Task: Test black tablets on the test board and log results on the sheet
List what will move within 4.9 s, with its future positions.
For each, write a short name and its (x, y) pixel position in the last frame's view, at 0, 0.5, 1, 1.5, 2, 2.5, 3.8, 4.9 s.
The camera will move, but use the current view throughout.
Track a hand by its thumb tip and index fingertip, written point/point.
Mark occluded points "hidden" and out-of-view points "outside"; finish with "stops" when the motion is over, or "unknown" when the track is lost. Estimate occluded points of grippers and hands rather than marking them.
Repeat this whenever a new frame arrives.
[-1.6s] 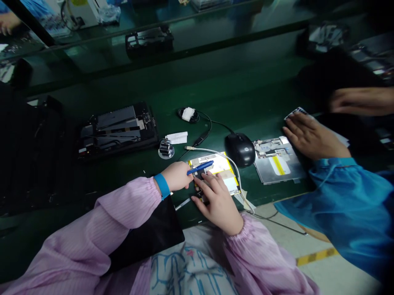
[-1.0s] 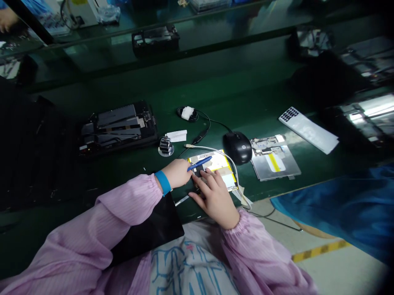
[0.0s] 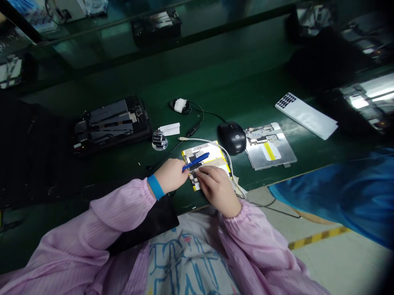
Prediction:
black tablet: (147, 223) (147, 223) (147, 223) (130, 216) (142, 214) (146, 214) (144, 206) (141, 212)
blue pen: (196, 161) (197, 163) (196, 160) (75, 200) (78, 202) (81, 202) (66, 191) (67, 191)
left hand: (188, 170)/(185, 177) (187, 170)/(185, 176) (181, 166)/(181, 172) (80, 202)/(82, 204) (83, 207)/(85, 207) (84, 206)/(87, 215) (82, 196)/(90, 195) (75, 199)/(87, 188)
right hand: (200, 179)/(194, 173) (200, 181)/(192, 172) (198, 182)/(191, 172) (189, 170)/(194, 153) (151, 234)/(145, 212) (139, 253)/(128, 237) (122, 250)/(108, 246) (85, 205)/(87, 209)

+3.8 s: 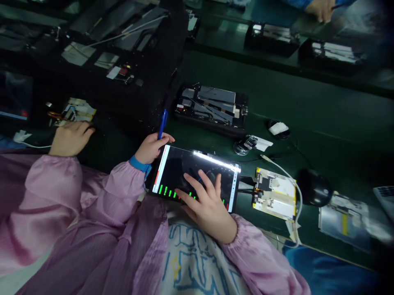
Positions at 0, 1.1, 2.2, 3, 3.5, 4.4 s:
clear protective film: hidden (189, 180) (213, 212) (213, 193) (220, 195) (257, 172)
right hand: (183, 203)/(176, 191) (177, 148)/(174, 151) (248, 212)/(246, 211) (218, 266)/(200, 213) outside/(183, 226) (364, 120)/(321, 122)

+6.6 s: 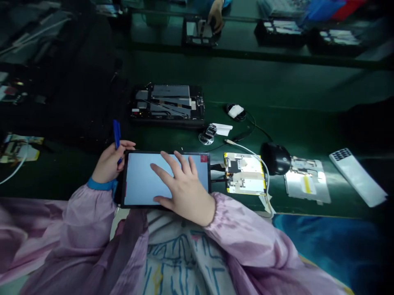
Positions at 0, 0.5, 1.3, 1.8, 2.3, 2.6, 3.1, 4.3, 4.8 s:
blue pen: (117, 139) (118, 140) (121, 138) (117, 137) (114, 133) (117, 131) (119, 129) (115, 134) (114, 137)
white cable: (262, 160) (262, 160) (262, 160) (262, 160) (235, 146) (261, 165) (265, 165) (260, 166) (256, 168)
left hand: (126, 143)/(133, 145) (127, 144)/(133, 146) (129, 146)/(136, 148) (129, 146)/(132, 144) (133, 145)/(132, 142) (136, 143)/(134, 139) (139, 144)/(136, 139) (136, 148)/(129, 143) (135, 148)/(128, 145)
right hand: (153, 196)/(152, 165) (209, 193)/(210, 167) (177, 214)/(170, 204) (206, 181)/(204, 165) (230, 147)/(230, 147) (222, 175)/(222, 176) (222, 175)/(221, 176) (216, 177)/(216, 177) (215, 180)/(214, 180)

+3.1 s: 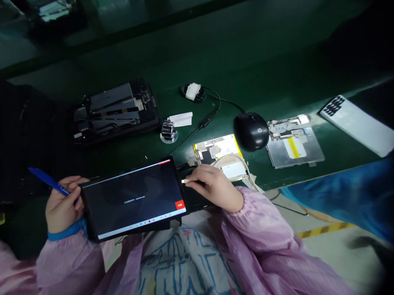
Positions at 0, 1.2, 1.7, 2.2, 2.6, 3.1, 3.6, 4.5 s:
black tablet: (132, 199) (134, 201) (135, 203) (138, 204) (137, 207) (135, 204) (131, 205) (131, 207)
blue pen: (49, 181) (51, 186) (53, 188) (57, 188) (52, 189) (49, 189) (47, 189) (43, 193)
white cable: (229, 156) (225, 159) (223, 161) (219, 165) (220, 166) (221, 164) (220, 161) (224, 148)
black cable with plug: (204, 124) (204, 124) (204, 124) (204, 124) (204, 124) (204, 124) (204, 124) (192, 143)
left hand: (86, 183)/(80, 179) (86, 188)/(79, 184) (85, 189)/(80, 186) (84, 191)/(82, 187) (83, 192)/(78, 189) (81, 190)/(74, 188) (80, 190)/(73, 189) (77, 194)/(73, 192)
right hand: (186, 184)/(186, 184) (181, 188)/(182, 187) (181, 191)/(180, 191) (180, 197)/(177, 197) (182, 200)/(178, 196) (180, 197)/(177, 194) (184, 195)/(184, 189) (174, 167)/(176, 159)

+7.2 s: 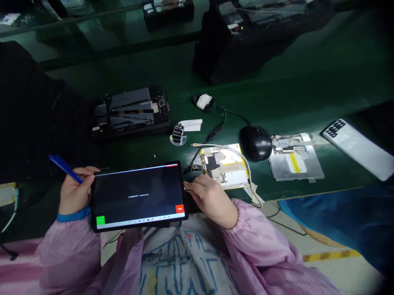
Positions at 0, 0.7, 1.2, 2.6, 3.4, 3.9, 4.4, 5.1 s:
black tablet: (139, 196) (142, 211) (140, 213) (140, 214) (142, 205) (137, 200) (138, 195) (139, 196)
blue pen: (66, 169) (76, 180) (73, 183) (78, 184) (78, 176) (70, 173) (64, 170) (66, 173)
black cable with plug: (198, 153) (177, 195) (176, 195) (179, 191) (178, 176) (184, 167) (200, 155) (197, 158)
left hand: (96, 175)/(88, 174) (95, 189)/(96, 188) (93, 192)/(94, 189) (100, 192)/(97, 191) (97, 185)/(98, 181) (96, 181)/(92, 178) (99, 174)/(88, 176) (97, 179)/(88, 178)
right hand: (188, 186)/(181, 187) (184, 213)/(181, 205) (181, 216)/(181, 204) (184, 211)/(183, 204) (184, 198)/(185, 196) (185, 193)/(183, 190) stops

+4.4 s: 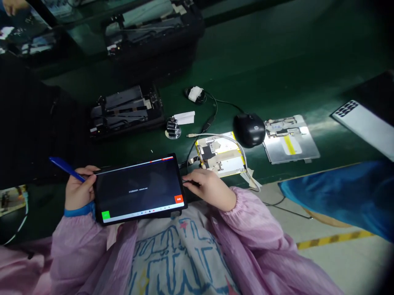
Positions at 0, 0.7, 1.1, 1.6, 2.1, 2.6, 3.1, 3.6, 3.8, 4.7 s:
black tablet: (139, 190) (140, 191) (140, 191) (140, 194) (143, 194) (142, 199) (138, 207) (139, 200) (140, 200) (142, 197)
blue pen: (68, 170) (70, 173) (72, 174) (73, 175) (77, 175) (79, 176) (75, 180) (78, 176) (80, 176) (81, 174)
black cable with plug: (193, 145) (188, 147) (179, 154) (176, 158) (173, 164) (134, 179) stops
left hand: (100, 172)/(90, 175) (99, 176)/(90, 177) (99, 178)/(94, 180) (98, 179)/(93, 181) (98, 181)/(96, 178) (95, 182)/(98, 180) (86, 187)/(98, 183) (95, 182)/(99, 181) stops
right hand: (185, 182)/(182, 181) (183, 182)/(181, 182) (182, 183)/(181, 185) (182, 186)/(181, 185) (182, 187)/(181, 187) (145, 201)/(141, 175) (122, 257)/(106, 234) (156, 225)/(144, 213) (158, 223)/(145, 217) (159, 230)/(153, 216)

